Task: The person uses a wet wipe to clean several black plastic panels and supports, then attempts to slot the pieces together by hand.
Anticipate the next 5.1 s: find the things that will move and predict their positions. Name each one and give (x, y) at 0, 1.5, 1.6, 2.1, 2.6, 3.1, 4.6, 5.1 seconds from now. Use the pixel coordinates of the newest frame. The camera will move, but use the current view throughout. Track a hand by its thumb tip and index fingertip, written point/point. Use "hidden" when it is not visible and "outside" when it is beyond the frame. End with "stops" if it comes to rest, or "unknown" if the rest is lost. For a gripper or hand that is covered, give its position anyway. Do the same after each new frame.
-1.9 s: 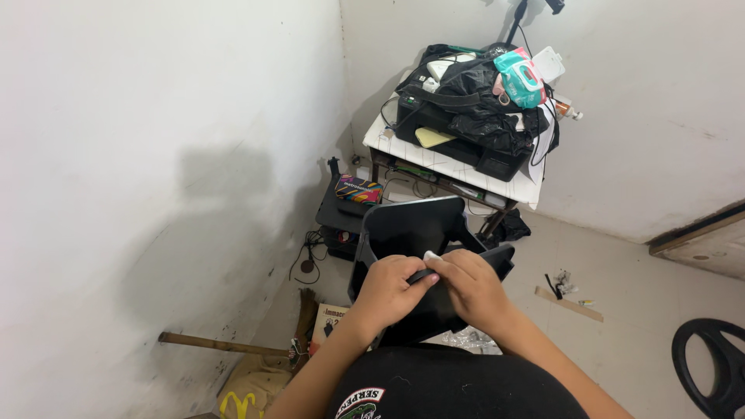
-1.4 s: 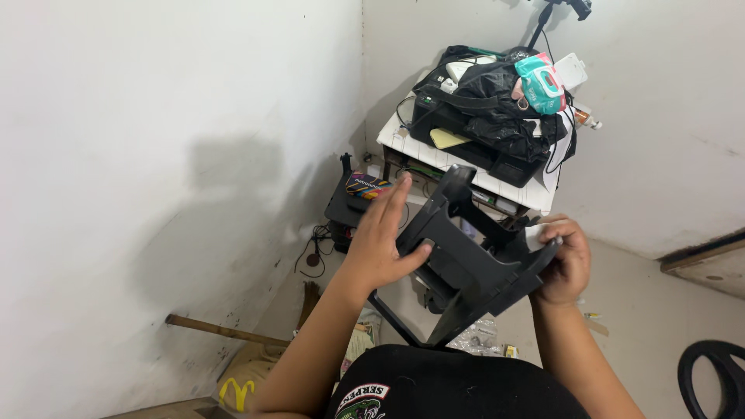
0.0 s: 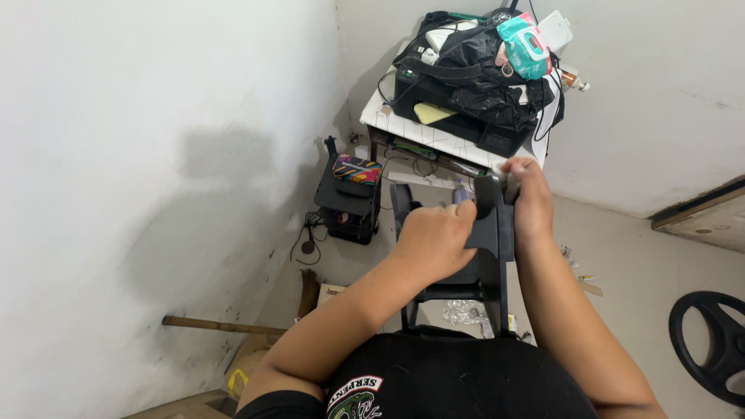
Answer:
black plastic two-tier rack section with flat top: (456, 256) (437, 206) (446, 215) (478, 243) (463, 246) (466, 237) (493, 214) (486, 210)
white wet wipe: (503, 172) (534, 253) (491, 266) (470, 257) (449, 248) hidden (587, 243) (614, 210)
left hand: (474, 247)/(462, 221) (408, 198)/(376, 158) (416, 203)/(384, 159) (448, 236)/(428, 179) (435, 236)/(412, 178) (437, 243)/(420, 193) (424, 227)/(388, 213) (438, 247)/(415, 231)
right hand: (518, 172)/(507, 172) (542, 248)/(548, 241) (501, 265)/(497, 264) (435, 230)/(437, 202) (451, 262)/(447, 240) (479, 265)/(478, 241) (634, 235)/(593, 236) (636, 217)/(639, 171)

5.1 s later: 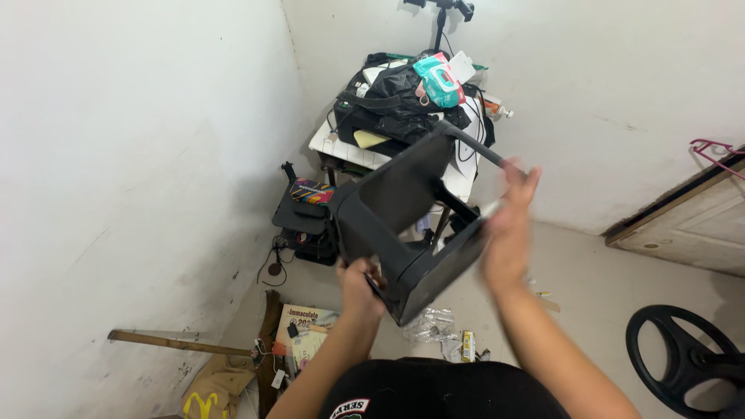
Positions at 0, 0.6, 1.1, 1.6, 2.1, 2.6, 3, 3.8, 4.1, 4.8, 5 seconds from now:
black plastic two-tier rack section with flat top: (413, 221) (388, 231) (407, 229) (407, 243) (411, 247) (377, 228) (348, 195) (365, 216) (348, 200) (351, 204) (355, 212)
white wet wipe: (490, 211) (519, 194) (425, 283) (595, 176) (458, 205) (455, 244) (427, 256) (416, 175) (415, 230) (463, 169) (431, 147)
left hand: (368, 259)/(352, 245) (356, 282)/(351, 291) (344, 269)/(346, 272) (355, 283)/(344, 265) (358, 274)/(328, 247) (327, 252)/(292, 241) (295, 224)/(256, 218) (311, 235)/(282, 225) (296, 232)/(266, 220) (298, 224)/(261, 216) (314, 232)/(274, 221)
right hand: (503, 215)/(509, 176) (561, 140)/(542, 140) (448, 278)/(431, 275) (628, 177)/(641, 168) (486, 171)/(453, 176) (479, 219)/(449, 218) (438, 260)/(417, 238) (444, 163)/(434, 159) (412, 203)/(398, 200) (465, 177)/(473, 146) (442, 183)/(434, 146)

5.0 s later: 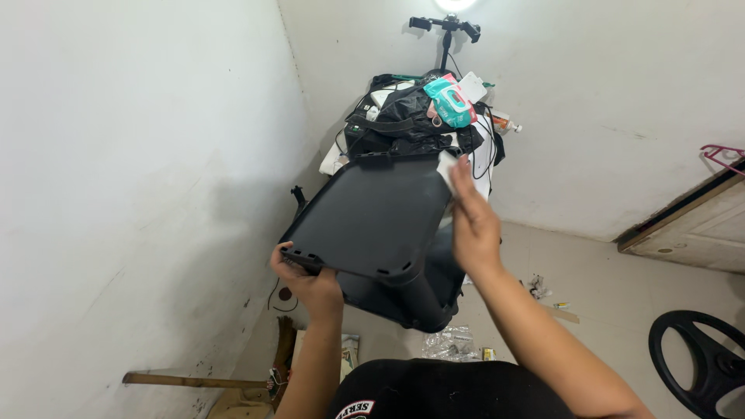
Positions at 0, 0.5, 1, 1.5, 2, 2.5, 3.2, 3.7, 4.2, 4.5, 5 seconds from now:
black plastic two-tier rack section with flat top: (372, 233) (368, 229) (378, 239) (393, 254) (468, 278) (505, 246) (494, 234) (475, 229) (498, 244) (502, 250) (496, 244)
white wet wipe: (448, 169) (413, 250) (474, 179) (497, 211) (529, 218) (575, 237) (554, 256) (478, 263) hidden hidden hidden
left hand: (332, 254)/(292, 243) (321, 249)/(284, 242) (313, 253)/(284, 240) (351, 274)/(334, 258) (440, 360)/(466, 395) (387, 266)/(337, 245) (395, 261)/(411, 265) (397, 270)/(403, 268) (396, 266)/(406, 264) (401, 269)/(411, 265) (400, 264)/(412, 247)
right hand: (460, 204)/(452, 168) (431, 258)/(412, 235) (492, 197)/(481, 179) (509, 206)/(504, 206) (561, 218)/(526, 216) (580, 262)/(586, 232) (560, 270)/(570, 237) (481, 284)/(463, 256) (406, 227)/(405, 217) (408, 230)/(406, 221) (422, 226)/(421, 218)

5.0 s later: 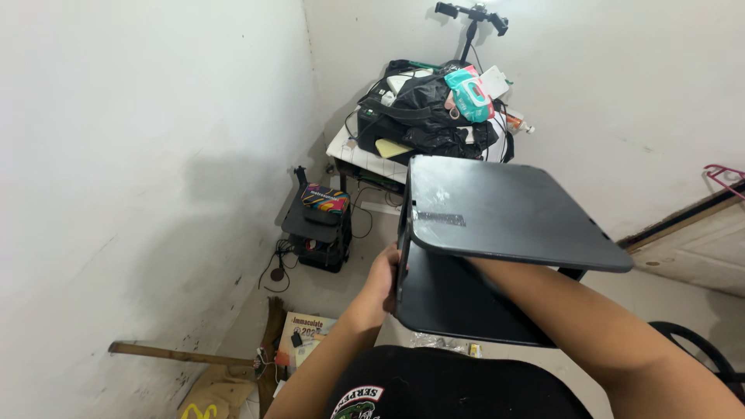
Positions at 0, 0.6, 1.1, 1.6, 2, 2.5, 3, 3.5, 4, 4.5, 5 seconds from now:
black plastic two-tier rack section with flat top: (503, 242) (494, 246) (461, 230) (437, 206) (426, 202) (421, 200) (412, 197) (309, 256) outside outside outside
white wet wipe: hidden (405, 237) (428, 260) (492, 250) (402, 288) (409, 251) (480, 298) (399, 274) (292, 403) outside outside
left hand: (405, 255)/(418, 239) (415, 243)/(417, 246) (398, 238)/(406, 240) (371, 237)/(372, 209) (369, 243)/(368, 210) (365, 242)/(362, 212) (355, 247)/(354, 216) (290, 324)/(279, 302) outside outside outside
right hand: (429, 219)/(428, 211) (413, 249)/(407, 242) (440, 268)/(429, 267) (511, 259)/(500, 245) (425, 311)/(405, 297) (421, 271)/(415, 253) (489, 263)/(470, 276) (380, 262)/(372, 255) outside outside outside

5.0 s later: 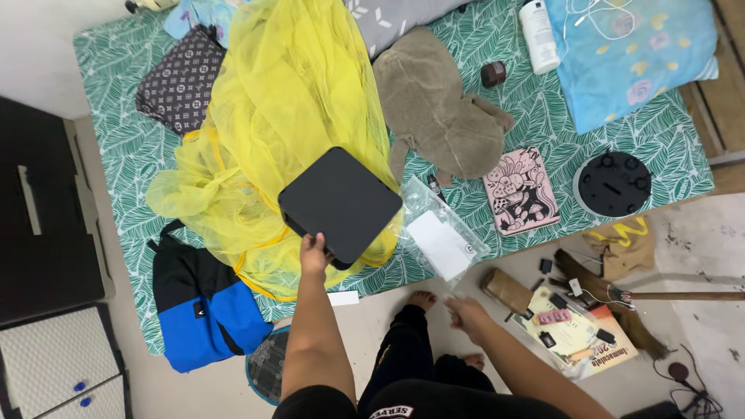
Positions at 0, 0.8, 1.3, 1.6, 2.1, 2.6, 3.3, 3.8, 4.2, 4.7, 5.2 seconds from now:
black plastic two-tier rack section with flat top: (340, 206) (357, 184) hidden hidden hidden hidden hidden hidden hidden hidden hidden
white wet wipe: (452, 314) (501, 361) outside outside outside hidden hidden hidden hidden hidden outside
left hand: (321, 231)/(320, 229) (420, 223)/(410, 186) (542, 286)/(565, 272) (482, 341)/(501, 341) (539, 361)/(530, 347) (543, 387)/(527, 376) (553, 395)/(541, 386) (555, 405)/(543, 394) (564, 406)/(555, 407) outside/(553, 407) outside
right hand: (441, 295)/(448, 304) (504, 351)/(499, 345) outside outside outside outside outside outside outside outside outside

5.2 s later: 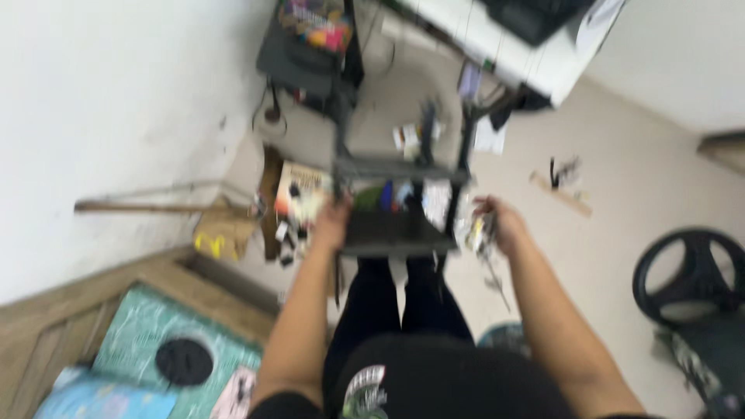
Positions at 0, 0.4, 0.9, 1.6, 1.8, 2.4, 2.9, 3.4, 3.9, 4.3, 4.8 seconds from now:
white wet wipe: (480, 227) (471, 205) (450, 153) (393, 132) (384, 182) hidden hidden (258, 222) (282, 225) (300, 227) (323, 230)
dusty black plastic rack section with protruding supports: (398, 204) (290, 129) (226, 132) (139, 95) (167, 89) (224, 40) (254, 80) (242, 39) (217, 62) (225, 112) (223, 61)
left hand: (351, 199)/(345, 199) (232, 171)/(249, 191) (187, 195)/(196, 209) (159, 234)/(134, 215) (186, 210)/(167, 215) (229, 167)/(207, 158) (210, 201)/(206, 151) (219, 173)/(202, 113) (199, 197)/(173, 124) (232, 225)/(192, 152) (228, 184)/(191, 138)
right hand: (492, 200)/(477, 207) (499, 207)/(493, 201) (448, 166)/(451, 125) (368, 169)/(358, 149) (352, 216)/(349, 199) (379, 150)/(359, 130) (283, 129)/(275, 113) (282, 226)/(245, 194) (434, 104)/(429, 87) (318, 169)/(306, 152) (342, 221)/(314, 199)

